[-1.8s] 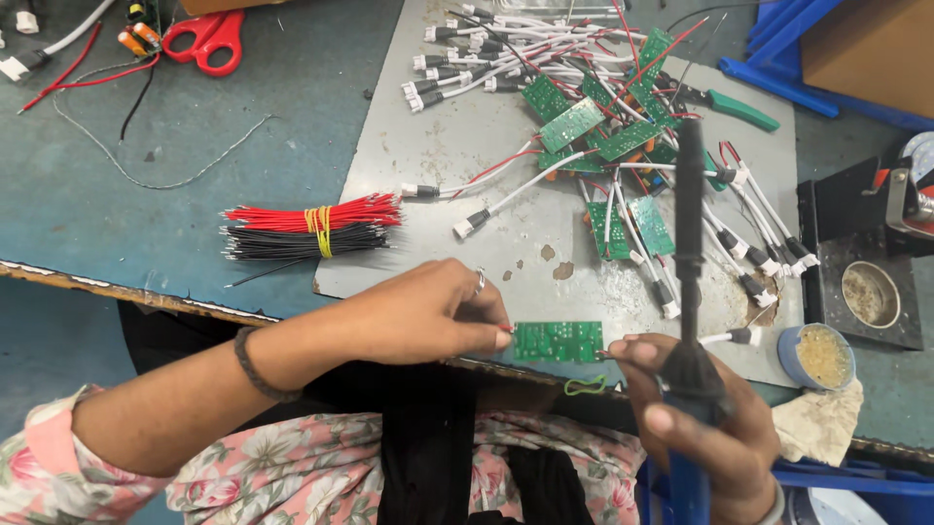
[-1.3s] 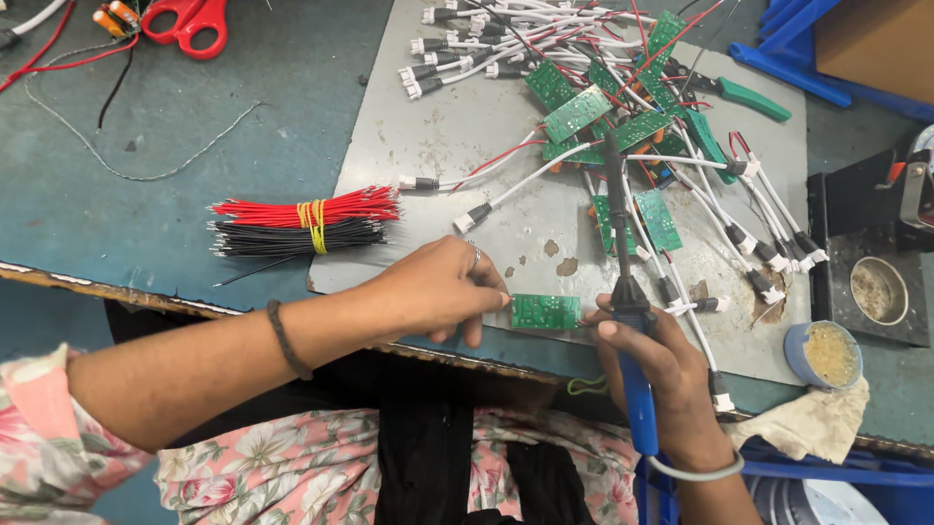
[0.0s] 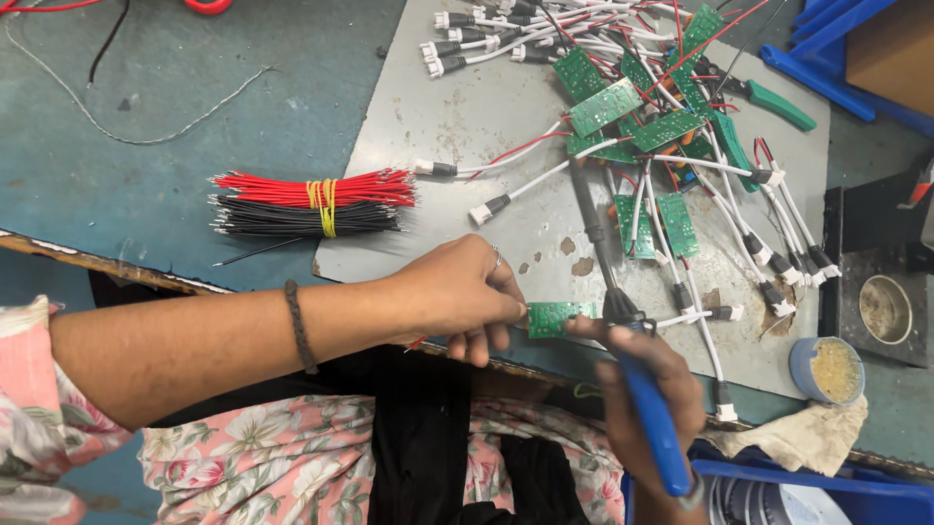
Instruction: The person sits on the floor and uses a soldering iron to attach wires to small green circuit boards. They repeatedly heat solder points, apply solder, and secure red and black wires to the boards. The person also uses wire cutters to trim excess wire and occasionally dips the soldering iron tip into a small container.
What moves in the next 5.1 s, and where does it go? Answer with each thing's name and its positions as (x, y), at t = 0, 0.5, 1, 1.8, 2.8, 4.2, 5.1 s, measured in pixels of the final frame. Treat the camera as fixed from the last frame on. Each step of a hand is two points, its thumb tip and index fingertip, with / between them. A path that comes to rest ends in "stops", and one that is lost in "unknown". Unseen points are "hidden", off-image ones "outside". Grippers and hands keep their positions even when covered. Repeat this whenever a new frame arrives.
blue soldering iron: (625, 321) (747, 367) (731, 380) (713, 380) (722, 379) (727, 382) (743, 346)
short red wire: (417, 344) (416, 346) (417, 360) (414, 363) (412, 363) (413, 361) hidden
right hand: (599, 358)/(623, 327) (797, 422)/(827, 390) (766, 396)/(764, 381) (730, 379)/(727, 361) (742, 384)/(747, 358) (749, 390)/(751, 363) (756, 390)/(763, 353)

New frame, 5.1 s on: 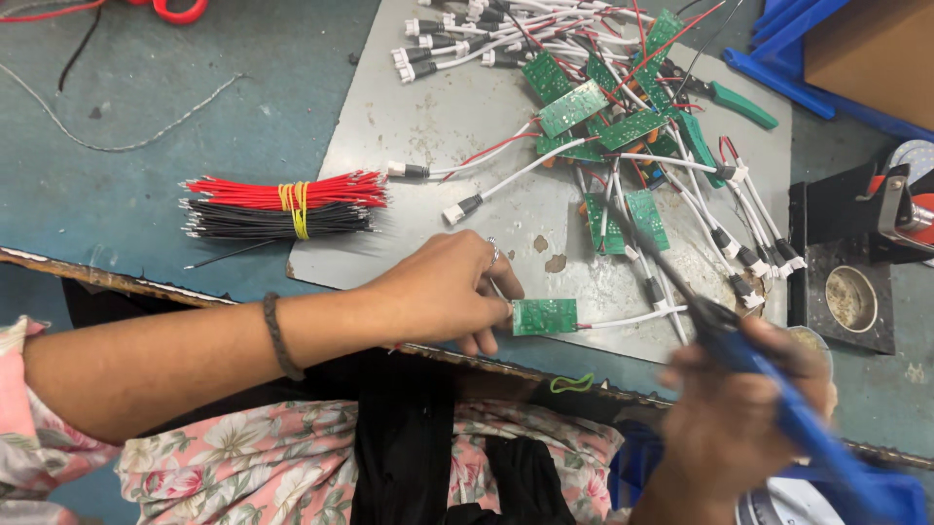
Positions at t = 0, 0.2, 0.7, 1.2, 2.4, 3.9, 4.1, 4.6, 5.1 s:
blue soldering iron: (724, 332) (602, 297) (570, 282) (558, 289) (647, 382) (624, 385) (626, 387) (624, 391) (634, 385)
green circuit board with white cable: (544, 316) (541, 317) (531, 319) (525, 327) (510, 343) hidden (500, 345) stops
short red wire: hidden hidden (382, 384) (411, 438) (388, 451) hidden (383, 453) stops
left hand: (496, 309)/(509, 305) (493, 308)/(508, 300) (486, 313)/(488, 325) (471, 327)/(473, 337) (454, 341)/(457, 351) unknown
right hand: (737, 376)/(743, 339) (553, 344)/(590, 306) (516, 342)/(553, 296) (504, 351)/(543, 305) (681, 399)/(677, 387) (615, 389)/(626, 368) (615, 390)/(624, 364) (610, 388)/(620, 362) (632, 388)/(640, 361)

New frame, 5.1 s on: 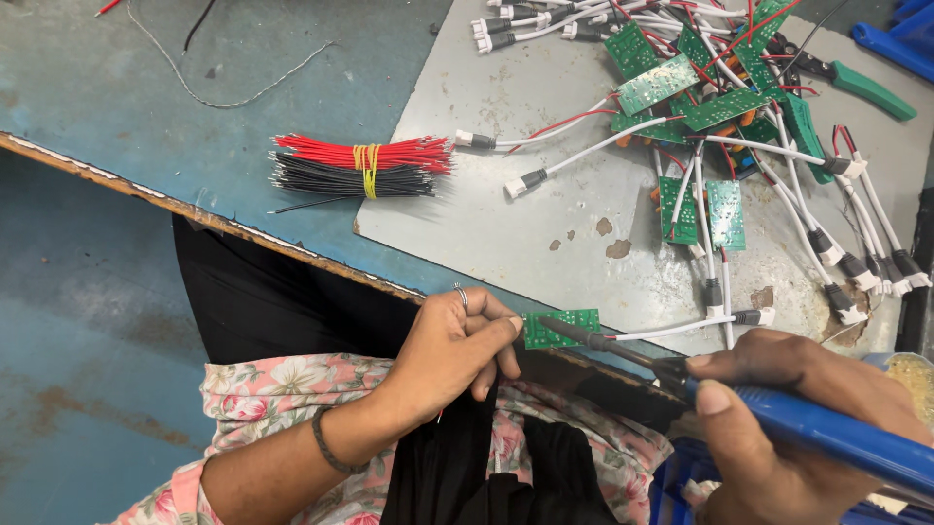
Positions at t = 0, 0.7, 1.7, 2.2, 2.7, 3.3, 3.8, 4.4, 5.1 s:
blue soldering iron: (703, 385) (737, 384) (634, 299) (671, 271) (692, 235) (609, 181) (538, 113) (544, 120) (533, 131)
green circuit board with white cable: (560, 330) (563, 331) (567, 327) (598, 294) (618, 260) stops
short red wire: (441, 416) (441, 416) (519, 322) (513, 283) (528, 257) (497, 272) stops
bundle of red and black wires: (363, 168) (363, 168) (363, 168) (363, 168) (395, 162) (408, 159) (407, 168) (416, 172) (423, 177)
left hand: (515, 322)/(514, 336) (517, 324)/(516, 338) (505, 326)/(508, 338) (462, 272)/(458, 286) (410, 183)/(404, 167) (420, 198)/(424, 164) (416, 196)/(411, 153) (415, 196)/(408, 151) (412, 192)/(412, 162)
right hand: (699, 387)/(715, 361) (773, 399)/(792, 369) (576, 343)/(608, 304) (611, 319)/(634, 280) (609, 291)/(660, 243) (531, 245)/(579, 200) (479, 185)/(509, 112) (475, 186)/(514, 116) (466, 196)/(509, 129)

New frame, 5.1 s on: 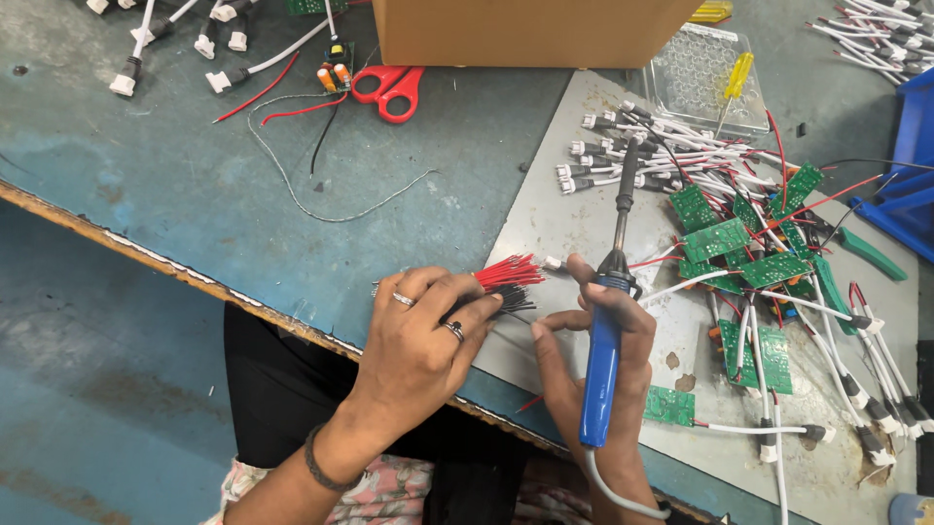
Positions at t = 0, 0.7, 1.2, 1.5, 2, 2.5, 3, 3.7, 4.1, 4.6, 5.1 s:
blue soldering iron: (610, 292) (600, 289) (606, 295) (599, 294) (635, 295) (884, 475) outside outside hidden hidden hidden
bundle of red and black wires: (464, 292) (464, 294) (466, 295) (467, 295) (472, 295) (478, 301) stops
short black wire: hidden hidden hidden hidden hidden hidden (622, 454) (516, 390) (530, 389) (510, 370) (499, 377)
left hand: (488, 325)/(495, 300) (479, 327)/(502, 308) (478, 329)/(500, 308) (479, 330)/(500, 309) (484, 332)/(500, 319) (500, 342)/(502, 317) (613, 454)/(610, 447) (507, 400)/(502, 388) (525, 406)/(520, 393) (505, 376)/(498, 367) (495, 380)/(490, 372)
right hand: (534, 331)/(596, 292) (535, 325)/(585, 282) (533, 329)/(589, 293) (521, 329)/(582, 294) (557, 324)/(622, 305) (721, 466)/(853, 461) outside outside outside outside (860, 237)/(853, 203)

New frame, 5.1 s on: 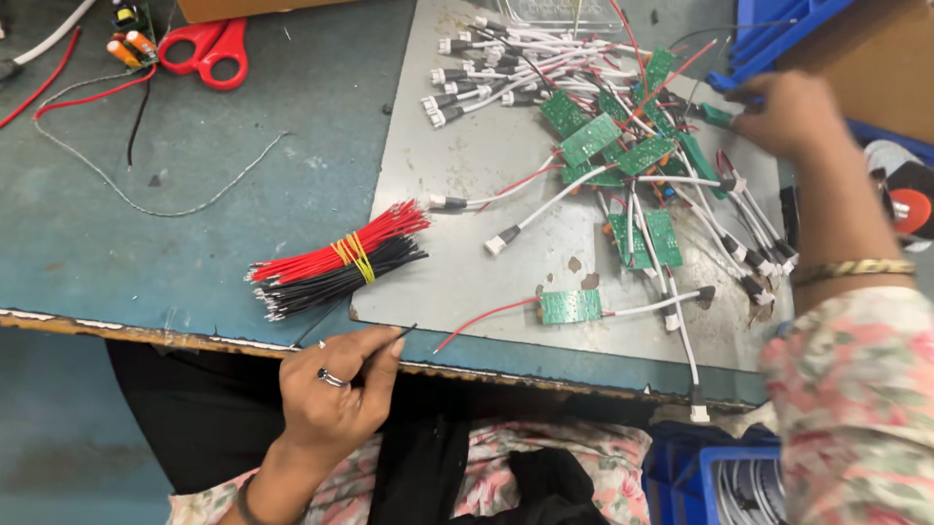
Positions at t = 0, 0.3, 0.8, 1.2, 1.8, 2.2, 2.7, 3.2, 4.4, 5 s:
short black wire: (400, 334) (407, 332) (444, 393) (478, 411) (526, 437) (557, 454) (524, 403) (514, 397) stops
green-handled wire cutters: (718, 120) (729, 114) (664, 290) (599, 466) (549, 429) (706, 451) (521, 445) (511, 444) (516, 435) (506, 437)
left hand: (397, 338)/(387, 331) (403, 337)/(391, 333) (433, 401)/(432, 392) outside (626, 514)/(623, 517) (550, 467)/(540, 467) (519, 405)/(513, 404) (511, 401)/(512, 404) (496, 395)/(495, 402) (506, 403)/(509, 400)
right hand: (744, 119)/(737, 85) (762, 117)/(759, 88) (851, 371)/(893, 327) (619, 467)/(633, 417) (584, 416)/(569, 378) (662, 494)/(686, 402) (526, 520)/(501, 416) (514, 523)/(498, 405) (516, 513)/(490, 406) (507, 511)/(491, 404)

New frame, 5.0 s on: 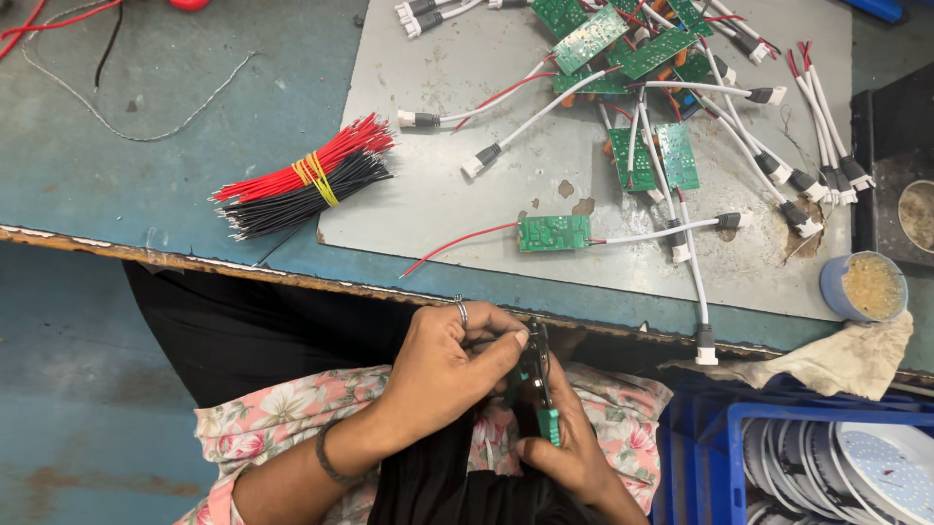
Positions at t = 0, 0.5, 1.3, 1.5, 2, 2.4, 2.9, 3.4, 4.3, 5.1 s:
short black wire: (525, 331) (526, 329) (526, 328) (524, 329) (507, 361) (475, 367) (529, 396) (589, 387) (619, 362) (615, 360)
green-handled wire cutters: (539, 379) (537, 379) (537, 380) (538, 381) (574, 261) (341, 45) (350, 51) stops
small blue container of flux: (864, 286) (864, 286) (864, 286) (864, 286) (864, 286) (864, 286) (864, 286) outside (674, 358) (668, 357)
left hand: (517, 340)/(525, 338) (520, 338)/(525, 338) (519, 336)/(525, 333) (514, 338)/(518, 342) (494, 366)/(492, 369) (463, 370)/(461, 369) (515, 400)/(512, 394) (569, 393)/(566, 384) (606, 368)/(595, 353) (606, 363)/(592, 350)
right hand: (531, 449)/(522, 345) (527, 447)/(520, 350) (524, 441)/(514, 361) (529, 448)/(519, 357) (586, 332)/(541, 186) (335, 86)/outside (868, 295)/outside (826, 314)/outside (621, 385)/(815, 391) (619, 384)/(807, 388)

